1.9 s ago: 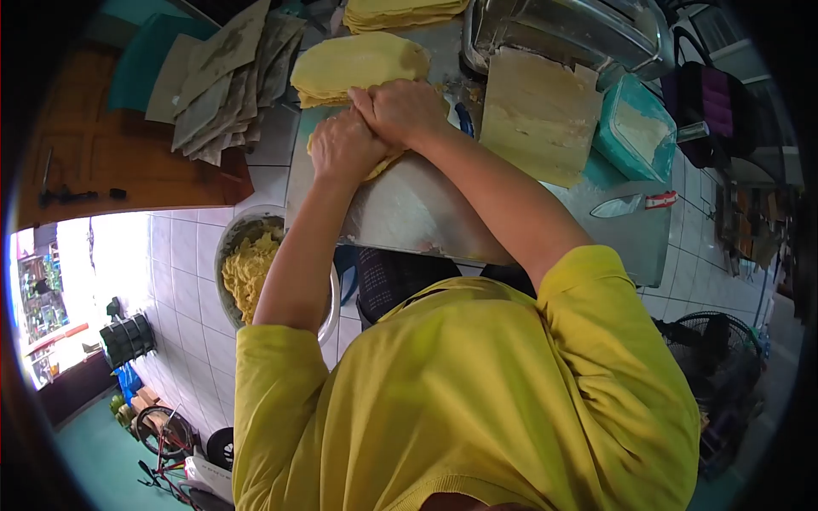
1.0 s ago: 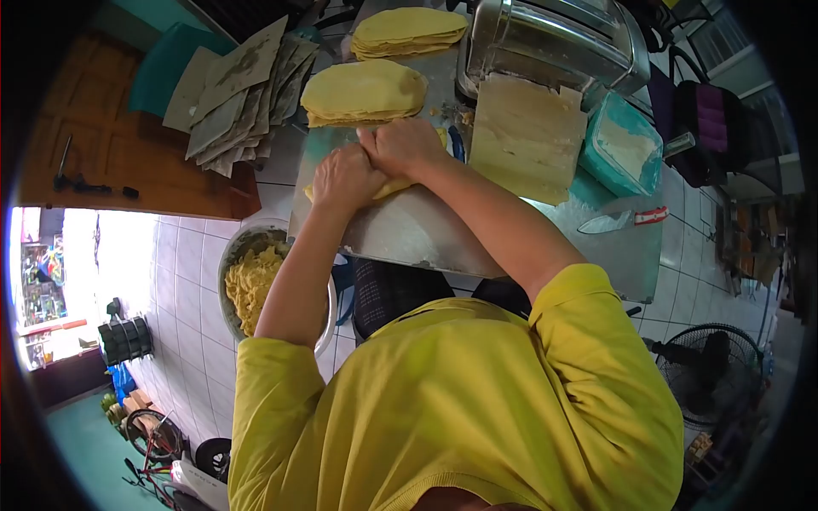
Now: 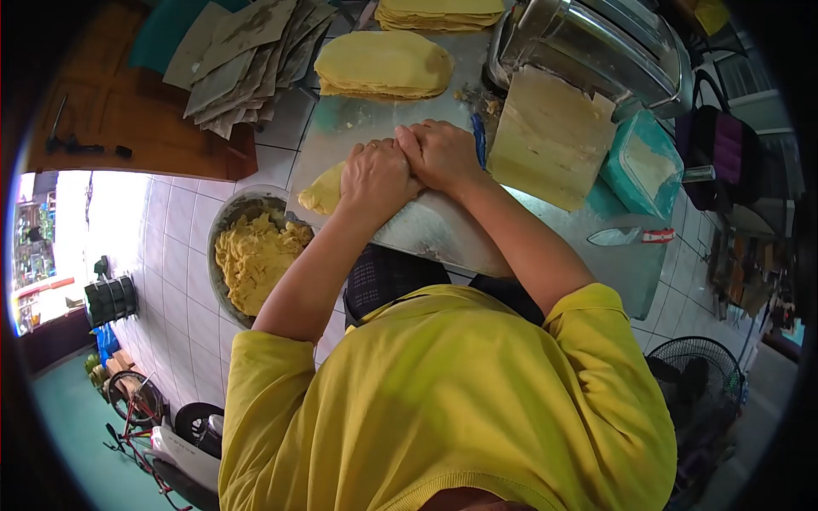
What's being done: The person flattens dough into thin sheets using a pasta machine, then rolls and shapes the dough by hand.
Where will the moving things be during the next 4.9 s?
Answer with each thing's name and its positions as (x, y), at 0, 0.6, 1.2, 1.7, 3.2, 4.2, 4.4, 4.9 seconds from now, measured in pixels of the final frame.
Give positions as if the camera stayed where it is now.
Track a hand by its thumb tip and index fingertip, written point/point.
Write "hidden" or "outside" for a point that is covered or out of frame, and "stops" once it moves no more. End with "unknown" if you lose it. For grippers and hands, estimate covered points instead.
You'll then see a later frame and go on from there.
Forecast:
yellow dough log: (377, 175) (381, 171) (371, 156) (370, 158) (364, 154) (354, 172) (356, 166) (351, 164)
left hand: (416, 171)/(399, 154) (398, 188)/(384, 148) (395, 165)/(376, 129) (355, 181)/(340, 142) (312, 212)/(285, 182) (385, 162)/(378, 156) (390, 157)/(379, 146) (376, 162)/(367, 142)
right hand: (399, 131)/(410, 142) (395, 157)/(401, 142) (394, 125)/(401, 122) (374, 175)/(357, 135) (322, 175)/(302, 148) (388, 128)/(399, 141) (392, 118)/(403, 133) (372, 144)/(380, 137)

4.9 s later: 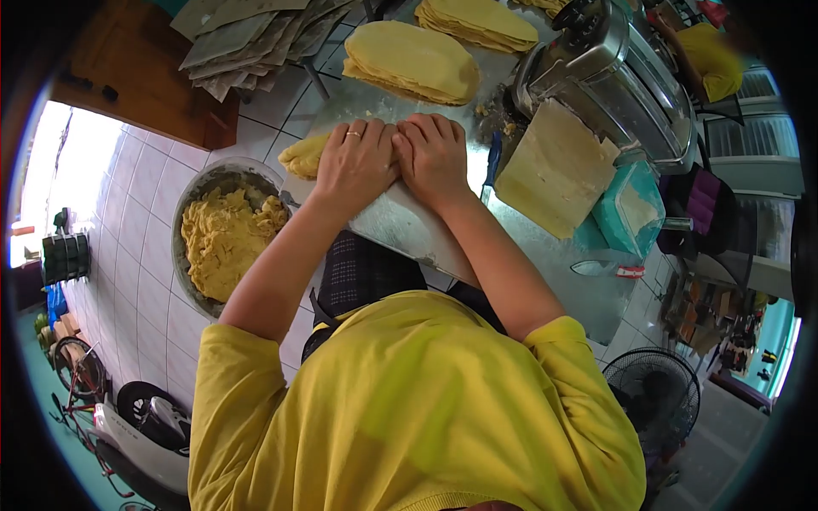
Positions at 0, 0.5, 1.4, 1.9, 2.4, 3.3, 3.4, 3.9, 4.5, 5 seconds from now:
yellow dough log: (368, 153) (368, 153) (376, 155) (383, 150) (388, 188) (401, 187) (393, 185) (361, 202) (374, 214) (356, 193)
left hand: (394, 158)/(390, 135) (399, 165)/(397, 139) (382, 166)/(366, 136) (382, 137)/(374, 121) (385, 218)/(370, 169) (380, 216)/(367, 165) (390, 217)/(373, 169) (377, 235)/(396, 247) (337, 159)/(349, 162) (314, 145)/(319, 130)
right hand: (397, 139)/(404, 133) (409, 146)/(414, 139) (368, 135)/(379, 121) (381, 102)/(390, 111) (384, 193)/(392, 167) (421, 206)/(435, 156) (436, 205)/(441, 157) (412, 249)/(423, 221) (432, 273)/(440, 240) (420, 261)/(431, 223)

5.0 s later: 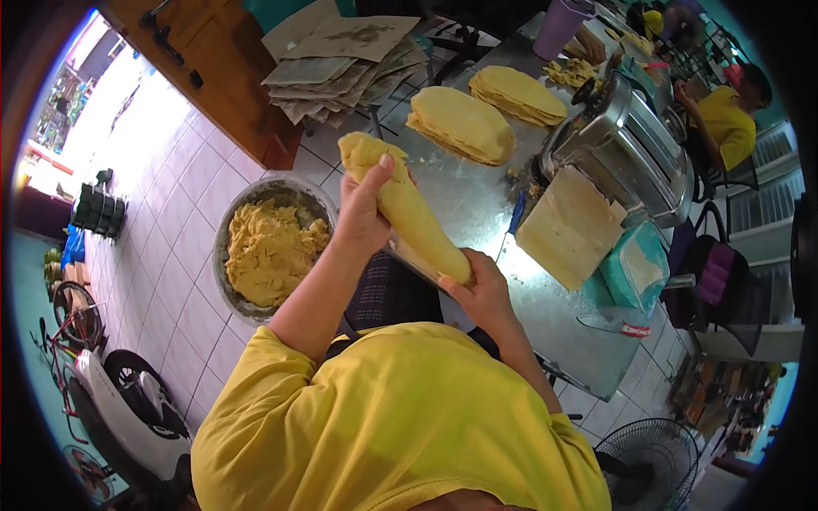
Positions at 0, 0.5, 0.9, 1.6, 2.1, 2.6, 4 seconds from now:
yellow dough log: (406, 210) (413, 205) (414, 203) (427, 202) (428, 180) (428, 181) (428, 223)
left hand: (389, 160)/(391, 154) (470, 237)/(474, 192) (439, 219)/(443, 196) (432, 222)/(438, 185) (442, 189)/(436, 172) (444, 191)/(441, 159) (427, 243)/(430, 211)
right hand: (445, 280)/(459, 252) (504, 224)/(507, 207) (453, 189)/(455, 200) (459, 190)/(470, 190) (450, 161)/(457, 172) (453, 168)/(460, 172) (419, 225)/(438, 219)

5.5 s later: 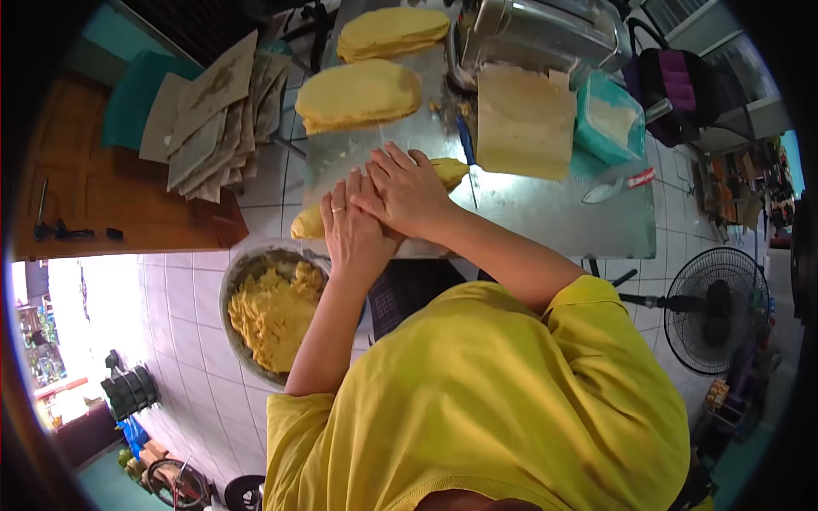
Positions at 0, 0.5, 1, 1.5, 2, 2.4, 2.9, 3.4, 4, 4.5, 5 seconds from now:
yellow dough log: (380, 199) (379, 193) (384, 214) (374, 179) (389, 220) (380, 176) (392, 196) (526, 222) (514, 205) (500, 200) (502, 202)
left hand: (395, 220)/(373, 174) (379, 185)/(363, 171) (399, 235)/(376, 197) (384, 163)/(357, 131) (405, 232)/(392, 206) (379, 158)/(358, 132) (393, 215)/(369, 165) (527, 241)/(526, 199) (508, 224)/(489, 194) (505, 214)/(484, 188) outside
right hand: (358, 200)/(375, 167) (354, 171)/(374, 178) (379, 218)/(389, 197) (359, 139)/(370, 137) (390, 222)/(401, 216) (360, 139)/(368, 131) (424, 207)/(422, 174) (555, 237)/(558, 213) (529, 225)/(545, 186) (523, 217)/(541, 185) (525, 214)/(543, 183)

